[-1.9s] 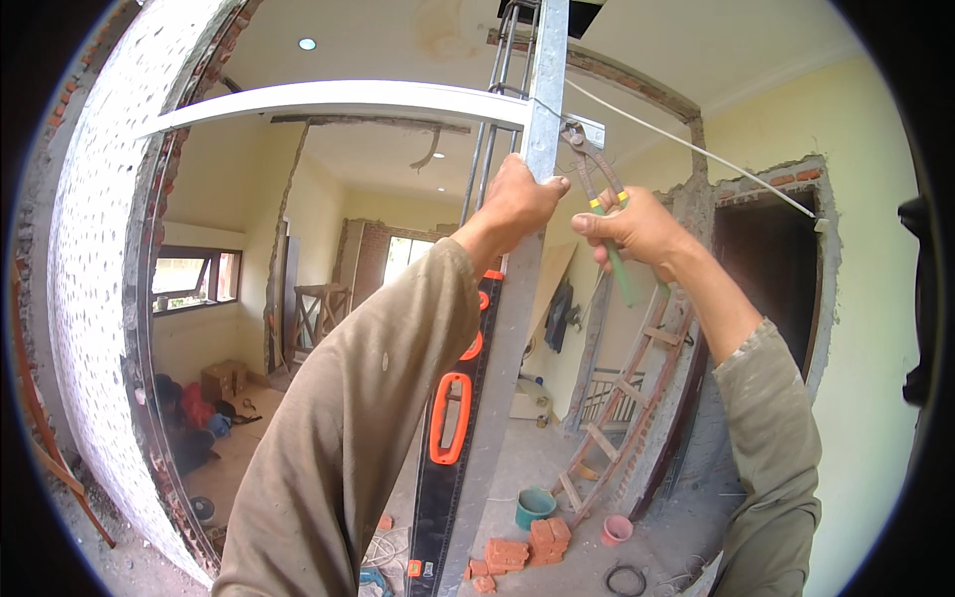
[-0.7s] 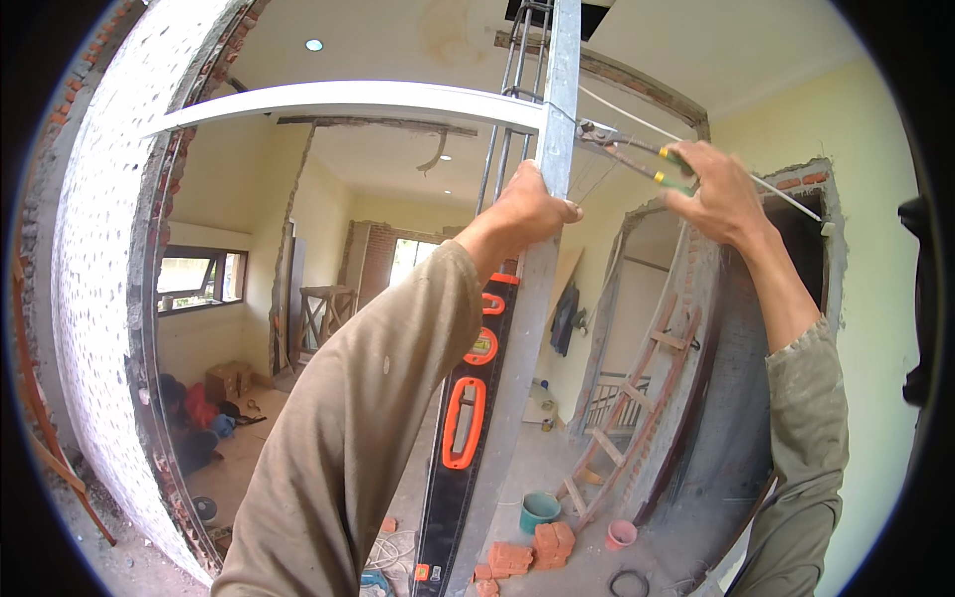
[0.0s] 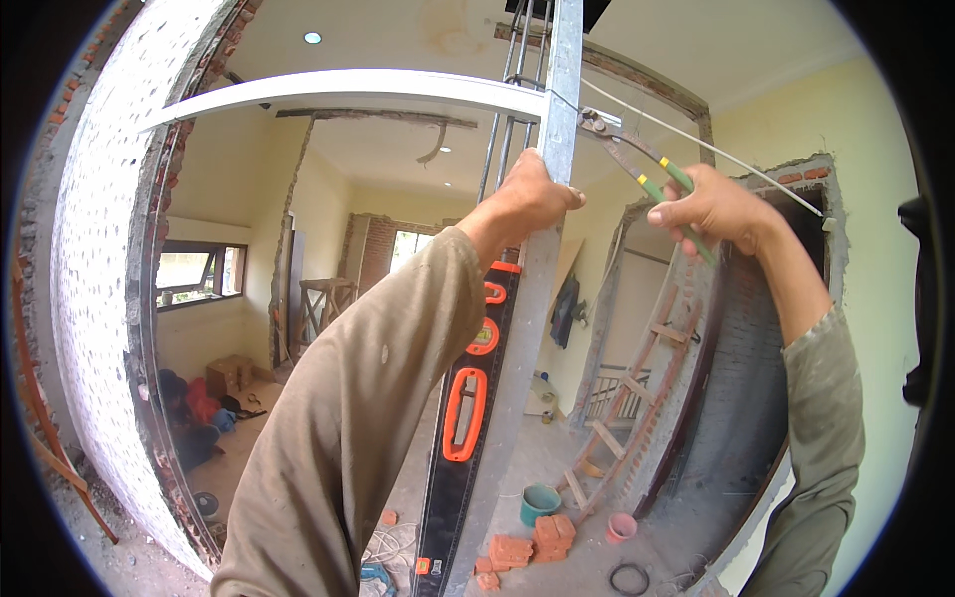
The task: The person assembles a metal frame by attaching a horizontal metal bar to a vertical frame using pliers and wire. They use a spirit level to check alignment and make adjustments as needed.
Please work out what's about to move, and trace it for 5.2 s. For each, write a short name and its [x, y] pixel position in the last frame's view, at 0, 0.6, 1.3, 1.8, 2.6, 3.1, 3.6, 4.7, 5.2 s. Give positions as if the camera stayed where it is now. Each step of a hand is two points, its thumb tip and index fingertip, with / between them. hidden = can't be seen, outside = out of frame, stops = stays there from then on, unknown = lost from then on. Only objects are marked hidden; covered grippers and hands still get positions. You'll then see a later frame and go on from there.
green-handled pliers: [643, 170] [648, 162] [648, 117] [652, 163] [649, 162] [654, 136] [652, 165] [653, 146] [653, 144]
left hand: [581, 195]/[552, 173] [575, 192]/[549, 173] [582, 192]/[549, 174] [587, 196]/[549, 170] [585, 192]/[542, 172] [582, 192]/[538, 175] stops
right hand: [655, 214]/[677, 212] [678, 208]/[690, 155] [681, 120]/[717, 129] [686, 147]/[677, 214] [675, 216]/[692, 172] [693, 157]/[703, 137] [663, 198]/[688, 195] [712, 192]/[712, 144] [679, 164]/[698, 155]

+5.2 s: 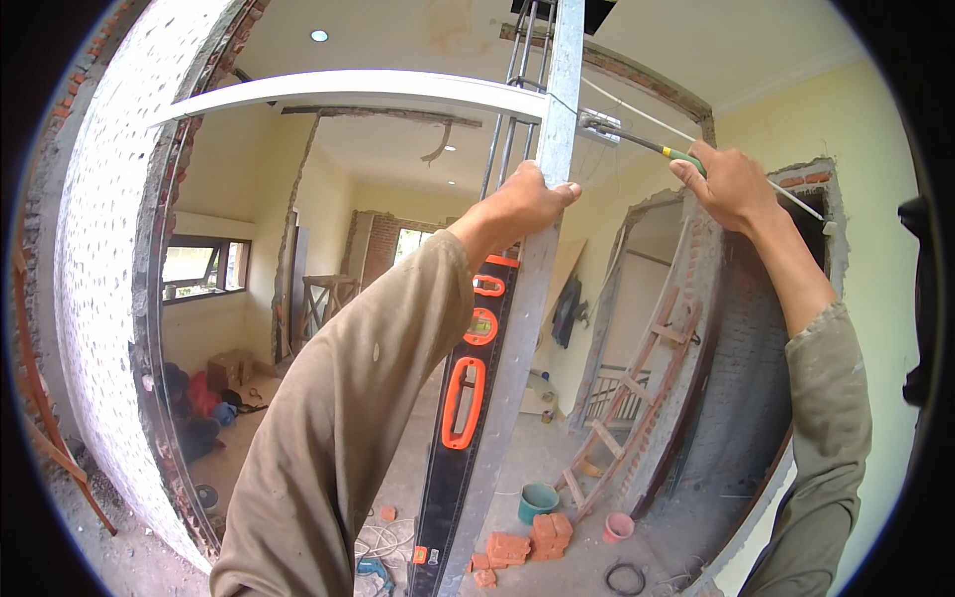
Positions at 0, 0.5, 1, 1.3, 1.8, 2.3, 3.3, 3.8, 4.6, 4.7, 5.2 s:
green-handled pliers: [651, 146] [648, 147] [655, 155] [648, 156] [653, 139] [648, 204] [600, 526] outside outside outside outside
left hand: [575, 189]/[536, 181] [574, 189]/[537, 180] [575, 190]/[537, 182] [575, 188]/[537, 180] [573, 189]/[535, 181] [573, 188]/[535, 181] [435, 517]/[427, 496] outside outside outside outside
right hand: [675, 166]/[695, 157] [694, 187]/[699, 141] [685, 150]/[703, 200] [688, 212]/[706, 182] [683, 178]/[710, 147] [695, 223]/[695, 217] [599, 559]/[600, 535] outside outside outside unknown

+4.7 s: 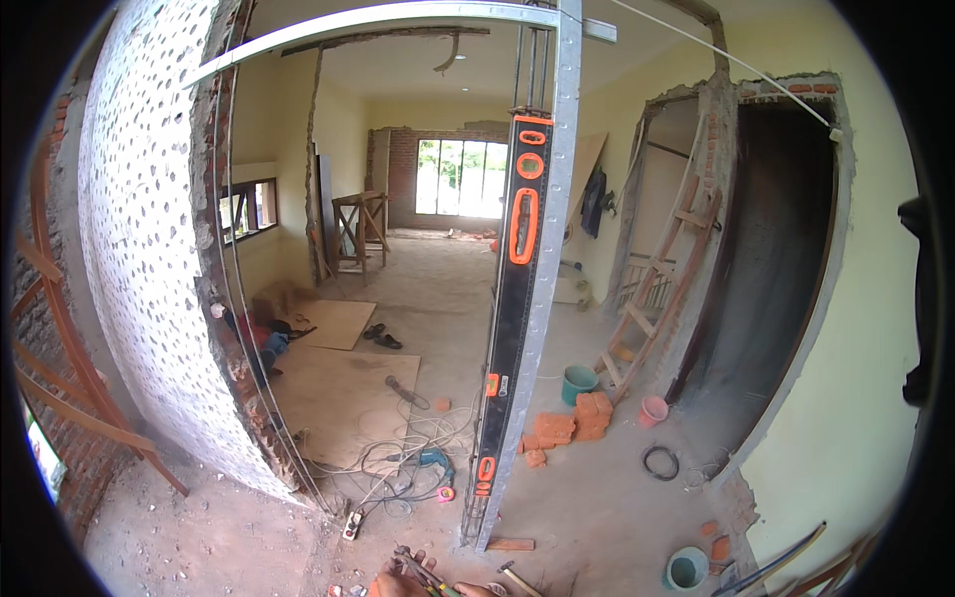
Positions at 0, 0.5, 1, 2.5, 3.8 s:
green-handled pliers: [431, 581] outside outside outside outside
left hand: [395, 563]/[411, 551] [392, 557]/[388, 548] outside outside outside
right hand: outside/[437, 581] outside outside outside outside

